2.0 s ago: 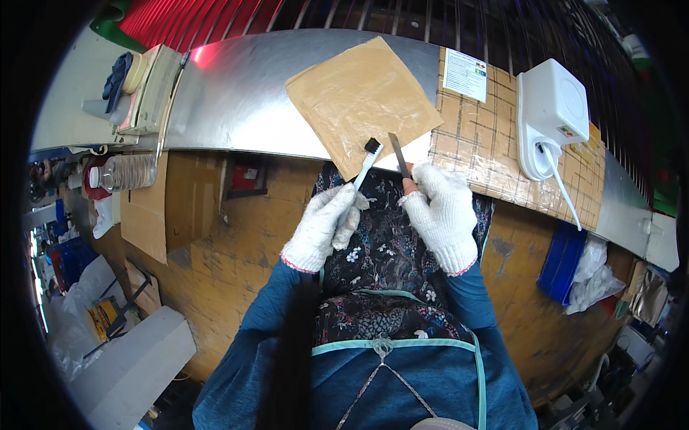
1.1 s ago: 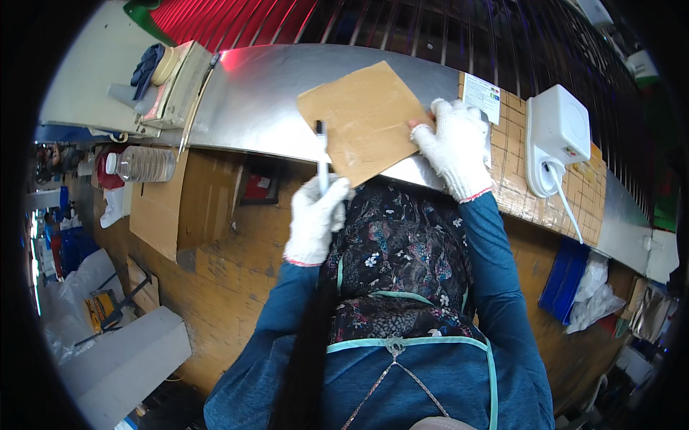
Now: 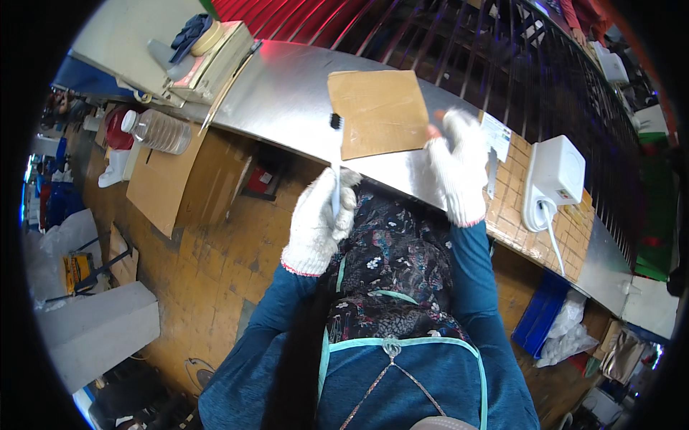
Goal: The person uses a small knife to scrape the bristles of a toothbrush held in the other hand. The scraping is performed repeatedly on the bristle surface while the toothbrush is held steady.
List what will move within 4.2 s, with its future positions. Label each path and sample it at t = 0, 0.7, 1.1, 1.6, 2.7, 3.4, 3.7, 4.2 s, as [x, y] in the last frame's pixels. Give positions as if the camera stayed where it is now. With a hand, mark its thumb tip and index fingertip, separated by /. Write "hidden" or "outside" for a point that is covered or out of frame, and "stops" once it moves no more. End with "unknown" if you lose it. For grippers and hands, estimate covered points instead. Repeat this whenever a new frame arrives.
white toothbrush with black bristles: [336, 166] [458, 195] [430, 179] [366, 167] [353, 170] stops
small metal knife: [492, 173] [492, 173] [485, 170] [482, 177] [385, 164] stops
left hand: [323, 172]/[352, 178] [452, 190]/[444, 216] [421, 176]/[425, 204] [356, 162]/[371, 186] [347, 169]/[355, 184] stops
right hand: [431, 131]/[442, 115] [488, 189]/[486, 177] [486, 178]/[500, 181] [488, 194]/[494, 195] [392, 186]/[395, 180] stops

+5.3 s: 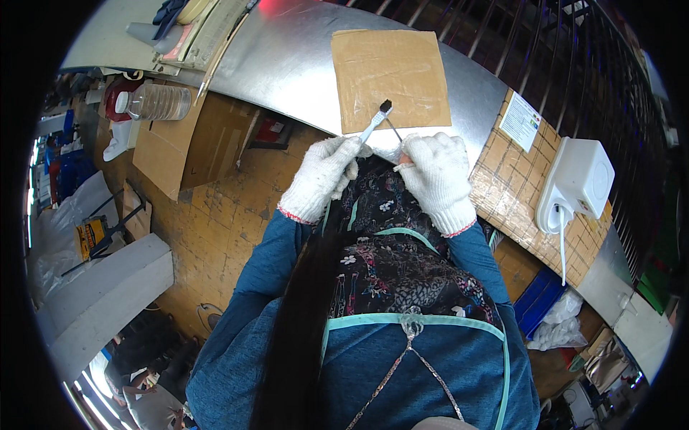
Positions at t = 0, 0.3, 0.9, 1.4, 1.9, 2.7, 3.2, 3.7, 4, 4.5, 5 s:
white toothbrush with black bristles: [363, 138] [363, 137] [363, 137] [363, 137] [365, 138] [365, 137] [366, 138] [373, 151] [374, 147] [374, 146] [356, 143]
small metal knife: [396, 133] [397, 133] [397, 133] [396, 133] [396, 130] [382, 129] [449, 116] [449, 101] [453, 110] [452, 118] [430, 122]
left hand: [356, 139]/[364, 152] [355, 140]/[364, 153] [355, 140]/[363, 152] [357, 140]/[363, 155] [360, 141]/[366, 154] [359, 141]/[362, 154] [356, 140]/[368, 163] [360, 155]/[365, 181] [354, 149]/[367, 176] [358, 148]/[370, 172] [346, 145]/[357, 165]
right hand: [402, 159]/[406, 153] [403, 158]/[407, 153] [402, 159]/[406, 153] [399, 159]/[404, 149] [400, 152]/[406, 146] [394, 149]/[391, 144] [460, 128]/[470, 123] [474, 106]/[455, 112] [458, 131]/[455, 131] [462, 138]/[477, 135] [437, 147]/[441, 138]

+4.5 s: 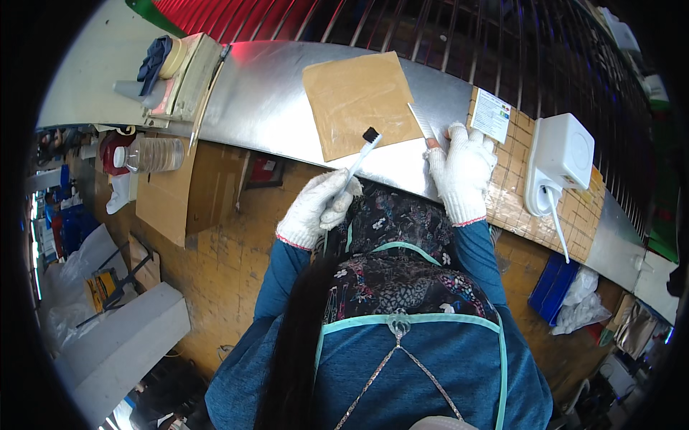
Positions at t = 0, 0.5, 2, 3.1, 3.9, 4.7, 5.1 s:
white toothbrush with black bristles: [354, 167] [339, 168] [337, 169] [337, 169] [337, 170] [338, 170] [340, 159]
small metal knife: [423, 126] [402, 134] [376, 151] [377, 151] [377, 151] [389, 138] [389, 133]
left hand: [340, 171]/[355, 192] [330, 171]/[344, 187] [328, 171]/[340, 189] [326, 171]/[339, 189] [328, 172]/[340, 189] [331, 172]/[339, 178] [329, 165]/[341, 179]
right hand: [436, 143]/[450, 136] [414, 156]/[416, 147] [393, 173]/[391, 167] [393, 172]/[389, 164] [393, 174]/[389, 165] [402, 165]/[405, 162] [394, 161]/[400, 152]

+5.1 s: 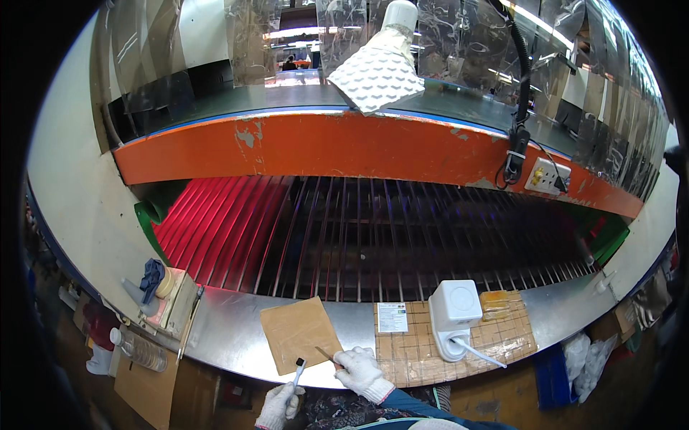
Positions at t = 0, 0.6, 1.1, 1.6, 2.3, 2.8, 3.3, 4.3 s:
small metal knife: [326, 355] [328, 350] [323, 363] [313, 365] stops
right hand: [336, 373]/[338, 366] [337, 366]/[339, 360] [335, 375]/[336, 370] [325, 376]/[327, 374] stops

